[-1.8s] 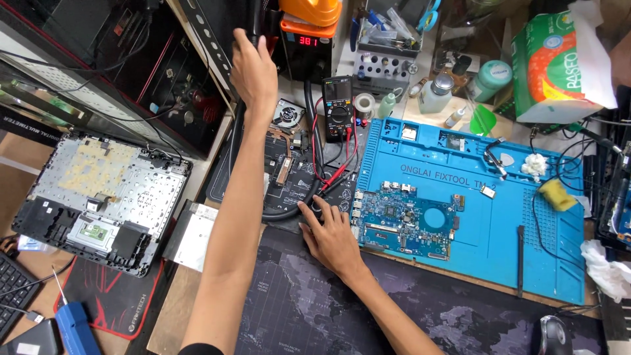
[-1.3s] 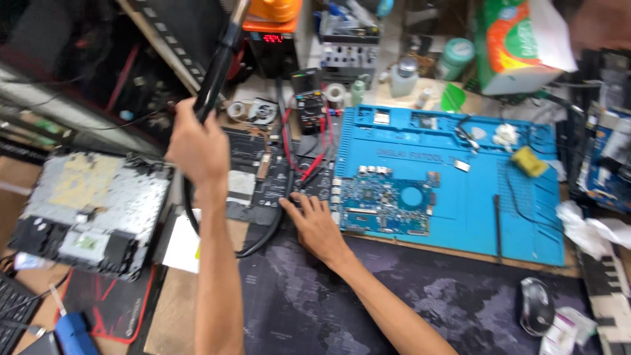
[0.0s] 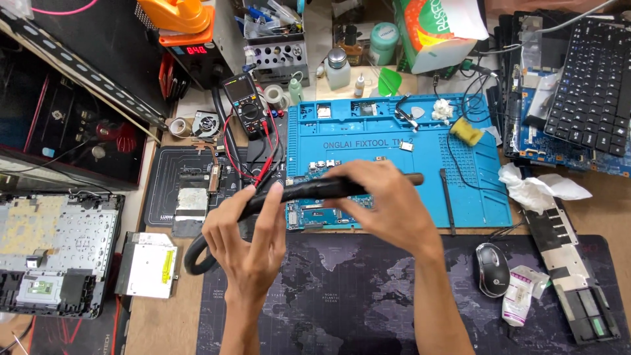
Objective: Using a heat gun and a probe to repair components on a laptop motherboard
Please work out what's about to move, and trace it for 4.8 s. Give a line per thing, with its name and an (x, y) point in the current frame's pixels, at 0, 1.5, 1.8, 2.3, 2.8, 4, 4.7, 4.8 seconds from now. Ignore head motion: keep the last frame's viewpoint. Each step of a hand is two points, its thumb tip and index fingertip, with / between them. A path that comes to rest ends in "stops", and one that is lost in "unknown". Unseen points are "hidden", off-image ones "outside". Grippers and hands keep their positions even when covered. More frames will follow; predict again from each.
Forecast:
black hot air gun with hose: (325, 187) (277, 198) (279, 169) (294, 164) (294, 167) (294, 176) stops
left hand: (279, 198)/(276, 188) (302, 199)/(281, 173) (282, 155)/(256, 143) (316, 160)/(299, 148) (313, 164)/(296, 158) (310, 168)/(293, 163) stops
right hand: (324, 208)/(323, 181) (342, 172)/(330, 156) (397, 183)/(387, 151) (418, 167)/(398, 165) (437, 171)/(398, 167) (432, 170)/(397, 168) (427, 167)/(396, 168) (426, 167)/(397, 169)

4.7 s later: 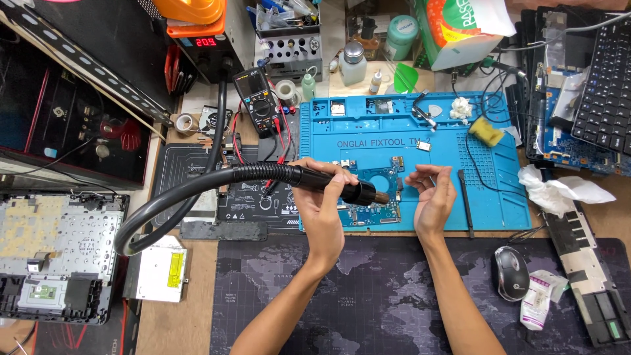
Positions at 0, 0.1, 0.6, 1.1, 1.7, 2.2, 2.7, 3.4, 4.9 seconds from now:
black hot air gun with hose: (333, 184) (333, 185) (333, 185) (332, 185) (332, 185) (329, 187) (320, 187) (283, 176) (275, 172)
left hand: (341, 172)/(322, 169) (340, 172)/(322, 169) (340, 172)/(322, 168) (340, 173)/(323, 169) (340, 173)/(322, 169) (335, 173)/(317, 170) (323, 174)/(304, 173) (287, 162)/(267, 162) (279, 158)/(257, 157)
right hand: (452, 169)/(417, 168) (451, 169)/(418, 169) (449, 169)/(418, 169) (448, 169)/(417, 169) (448, 168)/(417, 168) (438, 165)/(421, 173) (435, 169)/(419, 181) (410, 158)/(395, 175) (439, 167)/(439, 166)

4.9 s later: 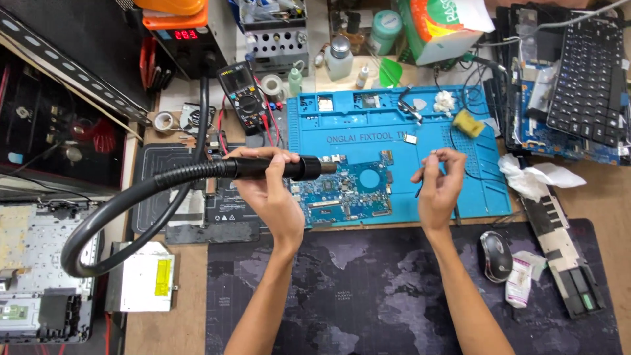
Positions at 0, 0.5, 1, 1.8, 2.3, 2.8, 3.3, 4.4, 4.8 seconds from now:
black hot air gun with hose: (276, 168) (318, 186) (339, 171) (345, 156) (339, 154) (339, 153) (342, 155) (350, 155) (348, 154)
thin metal tweezers (probe): (424, 181) (438, 176) (434, 187) (412, 161) stops
left hand: (279, 153)/(257, 153) (320, 170)/(304, 169) (356, 161)/(349, 155) (369, 157)/(366, 155) (363, 159)/(358, 155) (360, 160)/(356, 156) (364, 159)/(362, 157) (370, 164)/(369, 163) (369, 162)/(367, 162)
right hand: (433, 157)/(432, 156) (436, 181)/(430, 167) (427, 182)/(424, 173) (403, 166)/(404, 159) stops

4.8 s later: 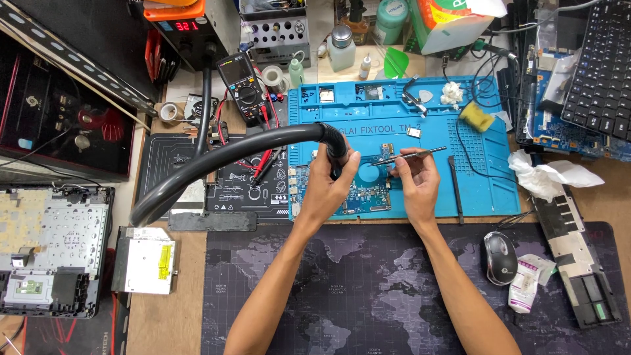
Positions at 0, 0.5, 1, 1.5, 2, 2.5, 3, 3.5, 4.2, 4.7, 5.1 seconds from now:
black hot air gun with hose: (336, 147) (335, 146) (336, 146) (336, 146) (338, 146) (338, 146) (334, 149) (325, 150) (323, 149) stops
left hand: (357, 155)/(355, 155) (357, 155)/(354, 153) (358, 156)/(357, 157) (357, 157)/(356, 156) (360, 157)/(358, 157) (360, 156)/(359, 156) (356, 154)/(355, 152) (349, 153)/(345, 148) stops

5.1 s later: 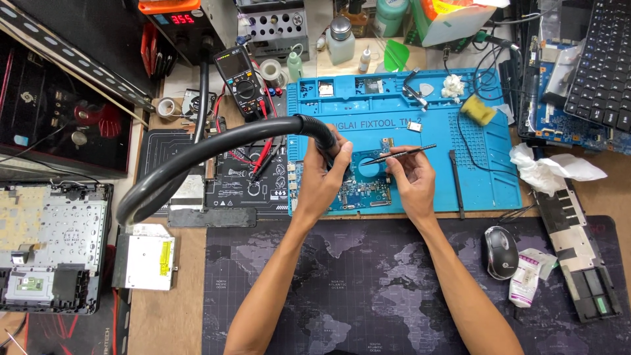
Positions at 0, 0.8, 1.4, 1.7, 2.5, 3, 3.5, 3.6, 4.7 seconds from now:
thin metal tweezers (probe): (399, 154) (397, 155) (383, 164) stops
right hand: (389, 158)/(390, 150) (386, 160)/(387, 152) (372, 169)/(373, 161) stops

